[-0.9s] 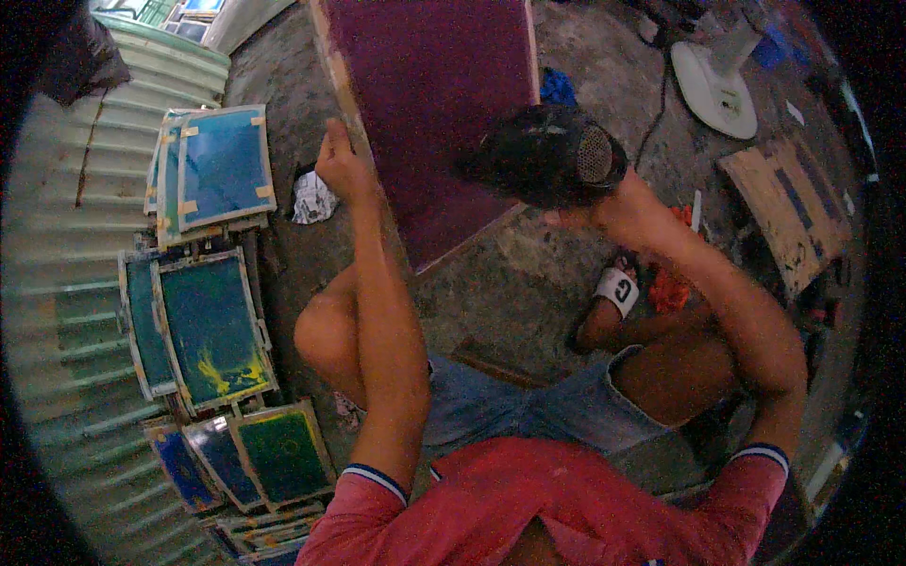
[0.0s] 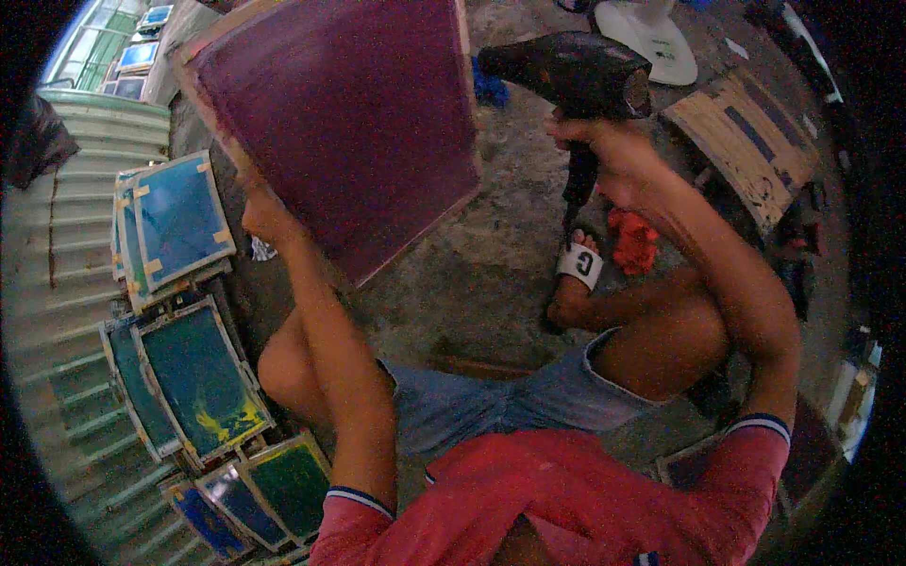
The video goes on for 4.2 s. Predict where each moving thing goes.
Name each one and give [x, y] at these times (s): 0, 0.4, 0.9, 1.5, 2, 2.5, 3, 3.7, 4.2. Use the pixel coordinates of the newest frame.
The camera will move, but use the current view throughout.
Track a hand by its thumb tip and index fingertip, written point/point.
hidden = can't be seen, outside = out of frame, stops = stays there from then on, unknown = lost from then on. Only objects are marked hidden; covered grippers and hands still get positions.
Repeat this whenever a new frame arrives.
black hair dryer: [573, 78] [584, 85] [564, 91] [614, 50] [597, 47] [559, 42] [523, 51] [495, 142] [537, 81]
left hand: [239, 172]/[268, 178] [244, 165]/[269, 172] [235, 171]/[263, 171] [241, 171]/[264, 164] [242, 170]/[268, 166] [245, 166]/[271, 162] [251, 152]/[267, 138] [255, 156]/[280, 156] [261, 142]/[282, 150]
right hand: [550, 122]/[556, 114] [561, 138]/[565, 135] [542, 149]/[544, 142] [567, 83]/[565, 71] [554, 89]/[557, 76] [526, 106]/[529, 86] [490, 121]/[489, 86] [518, 189]/[504, 152] [534, 142]/[534, 114]

